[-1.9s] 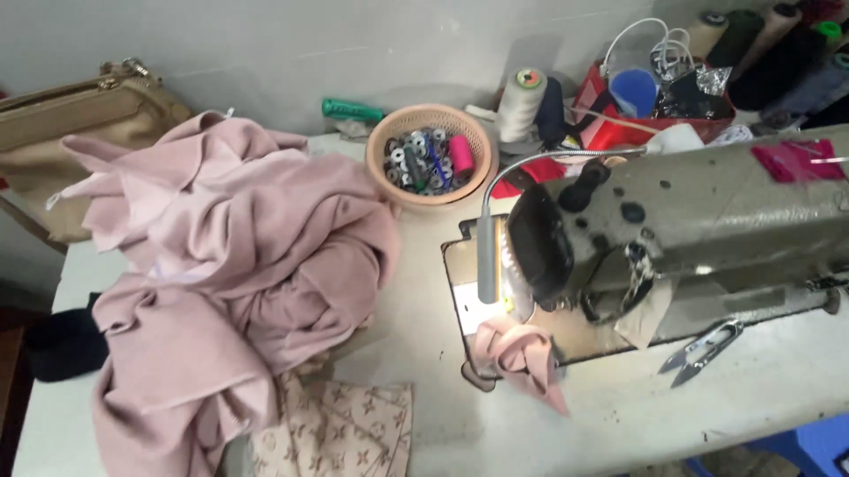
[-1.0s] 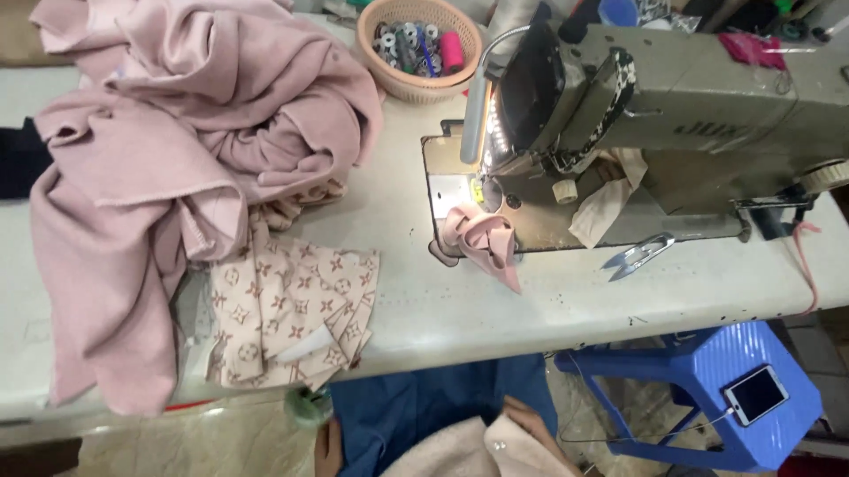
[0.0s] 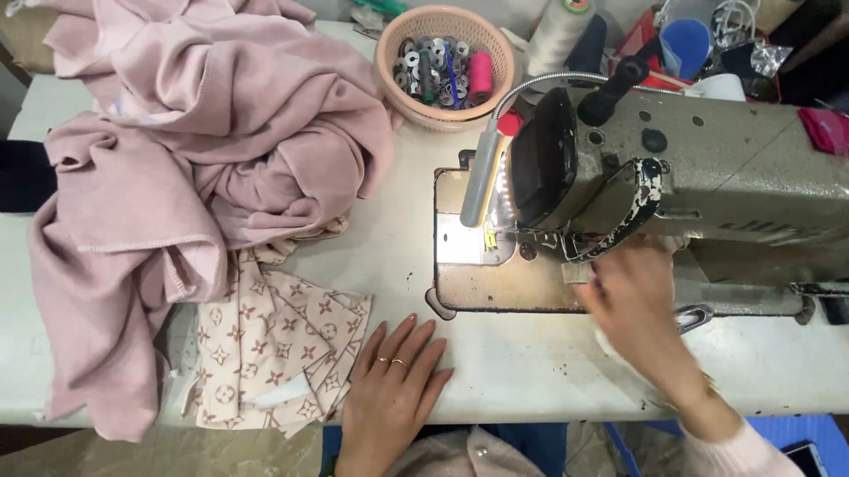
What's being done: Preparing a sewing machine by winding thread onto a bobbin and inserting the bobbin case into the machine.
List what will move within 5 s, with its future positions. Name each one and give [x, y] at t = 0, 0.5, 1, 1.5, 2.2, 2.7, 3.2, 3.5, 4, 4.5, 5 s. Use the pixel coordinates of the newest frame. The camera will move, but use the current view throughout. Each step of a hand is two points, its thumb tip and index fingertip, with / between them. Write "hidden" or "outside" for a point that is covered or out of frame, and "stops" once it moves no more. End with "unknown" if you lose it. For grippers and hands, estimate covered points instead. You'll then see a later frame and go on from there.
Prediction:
loose dark thread: hidden hidden hidden hidden hidden hidden [622, 398] [612, 384] [612, 387] [618, 399] [618, 394]
left hand: [451, 372]/[441, 348] [454, 372]/[446, 348] [560, 341]/[551, 248] [558, 318]/[532, 236] [492, 317]/[503, 293] [539, 314]/[530, 241] [509, 311]/[511, 246] [500, 309]/[501, 244] [526, 309]/[526, 238] [506, 333]/[504, 312] [523, 294]/[524, 239]
right hand: [577, 273]/[581, 265] [551, 262]/[552, 257] [549, 253]/[543, 250] [554, 250]/[563, 252] [565, 332]/[557, 336] outside/[770, 473] [560, 315]/[556, 306] [493, 248]/[512, 238] [565, 252]/[544, 260] [546, 313]/[548, 341] [523, 304]/[531, 295]

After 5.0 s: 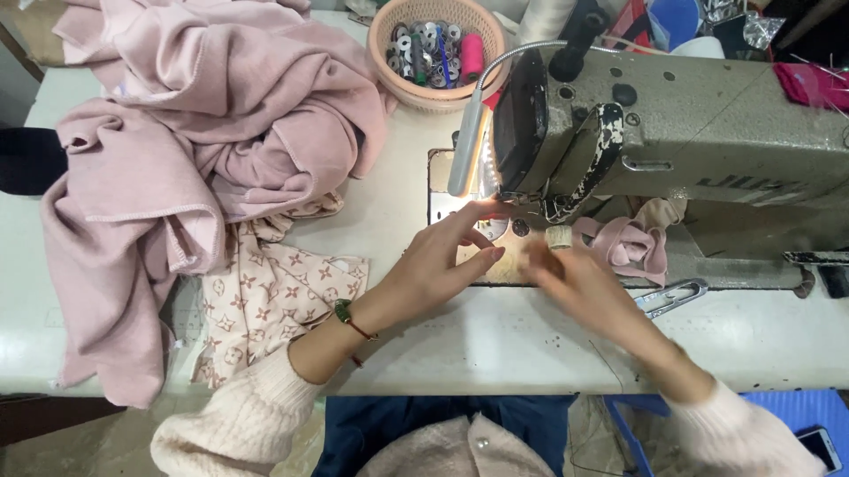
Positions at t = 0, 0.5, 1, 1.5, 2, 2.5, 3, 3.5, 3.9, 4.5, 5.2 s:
loose dark thread: [608, 360] [608, 354] [609, 358] [555, 351] [603, 343] [593, 328] [571, 325] [572, 307] [564, 307] [599, 348] [599, 348]
left hand: [506, 255]/[509, 205] [507, 262]/[519, 204] [479, 307]/[496, 269] [500, 254]/[515, 209] [504, 263]/[518, 204] [490, 289]/[500, 265] [480, 250]/[504, 208] [497, 261]/[517, 210] [477, 303]/[488, 287] [486, 245]/[506, 204] [475, 231]/[490, 209]
right hand: [514, 276]/[523, 268] [495, 221]/[524, 221] [526, 264]/[521, 276] [532, 325]/[530, 319] [522, 231]/[516, 224] [533, 258]/[534, 269] [491, 255]/[501, 266] [541, 209]/[533, 187] [540, 227]/[536, 210] [559, 202]/[546, 200] [578, 220]/[590, 239]

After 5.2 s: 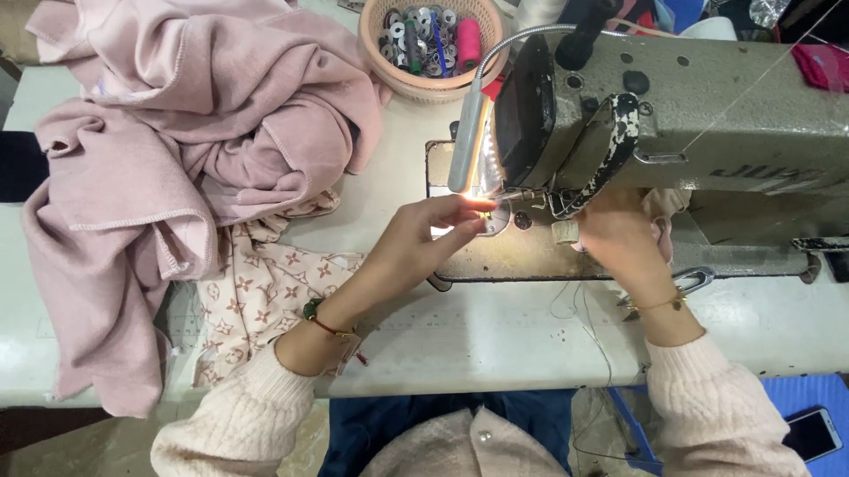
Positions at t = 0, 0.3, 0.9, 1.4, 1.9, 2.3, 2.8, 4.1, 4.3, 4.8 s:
metal thread snips: [687, 281] [687, 281] [687, 281] [663, 300] [594, 306] [572, 296] [674, 297] [720, 272] stops
peach plastic basket of bobbins: [430, 36] [430, 36] [430, 36] [430, 36] [430, 36] [430, 36] [430, 36] outside outside [309, 214]
bright pink thread spool: [468, 41] [468, 41] [468, 41] [468, 41] [468, 41] [468, 41] [468, 41] outside outside [383, 236]
thin blue stick tool: [439, 45] [439, 45] hidden hidden hidden hidden hidden outside outside [336, 227]
green and grey seam ripper: [413, 45] hidden hidden hidden hidden hidden hidden hidden hidden [295, 214]
left hand: [481, 227]/[495, 203] [472, 229]/[481, 213] [522, 339]/[518, 348] [544, 400]/[531, 419] [561, 401]/[538, 416] [539, 376]/[540, 392] [416, 223]/[414, 219] [422, 47]/[391, 32] [394, 29]/[360, 4] [281, 296]/[256, 280]
right hand: [582, 210]/[595, 228] [578, 212]/[581, 234] [736, 317]/[714, 303] [664, 317]/[672, 288] [575, 320]/[586, 290] [563, 310]/[562, 284] [678, 312]/[687, 287] unknown

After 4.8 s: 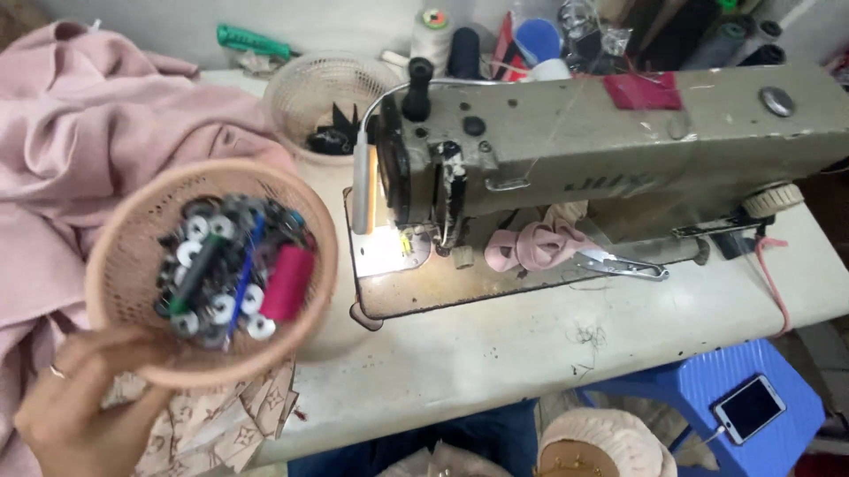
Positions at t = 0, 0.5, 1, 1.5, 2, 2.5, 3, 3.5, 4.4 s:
peach plastic basket of bobbins: [212, 273] [415, 340] [438, 302] stops
bright pink thread spool: [287, 282] [432, 375] [447, 339] [447, 339] [452, 353] [456, 352] [456, 352] [456, 352] [431, 338]
thin blue stick tool: [244, 281] [419, 345] [425, 312] [445, 271] [410, 329] [437, 261] stops
green and grey seam ripper: [196, 276] [363, 321] [389, 278] [431, 244] [373, 289] [432, 265] stops
left hand: [194, 361]/[163, 351] [355, 388]/[358, 365] [374, 316]/[385, 289] stops

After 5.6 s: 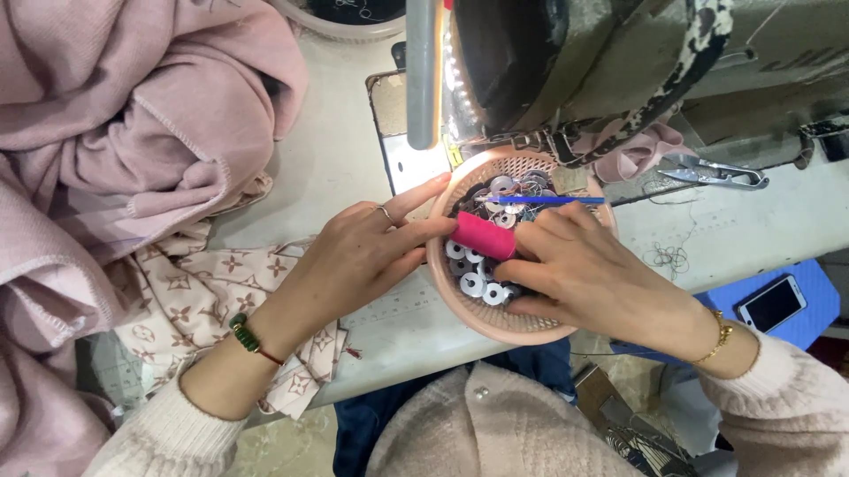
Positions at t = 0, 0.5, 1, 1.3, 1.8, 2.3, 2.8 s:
left hand: [419, 248]/[452, 227] [419, 248]/[452, 226] [420, 249]/[453, 226] [421, 250]/[453, 225] [419, 251]/[447, 229] [419, 247]/[451, 224] [425, 275]/[446, 244]
right hand: [513, 305]/[504, 279] [506, 282]/[507, 286] [525, 296]/[509, 294] [510, 301]/[510, 296] [545, 287]/[549, 284] [520, 333]/[503, 313] [659, 243]/[651, 233]

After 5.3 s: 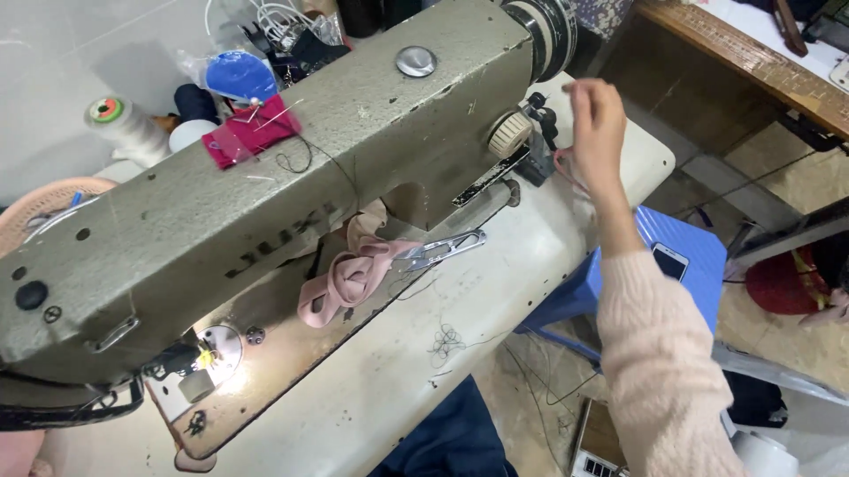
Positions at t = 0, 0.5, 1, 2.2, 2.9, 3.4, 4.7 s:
metal thread snips: [444, 249] [444, 249] [444, 249] [444, 249] [434, 252] [489, 248] [457, 254]
metal bobbin with dark thread: [547, 117] [547, 120] hidden [533, 244] [432, 279] [430, 276] hidden
right hand: [580, 88]/[565, 92] [549, 131]/[561, 141] [584, 100]/[570, 124] [515, 256]/[519, 232] [446, 266]/[442, 246] [477, 256]/[491, 234] [497, 192]/[505, 178]

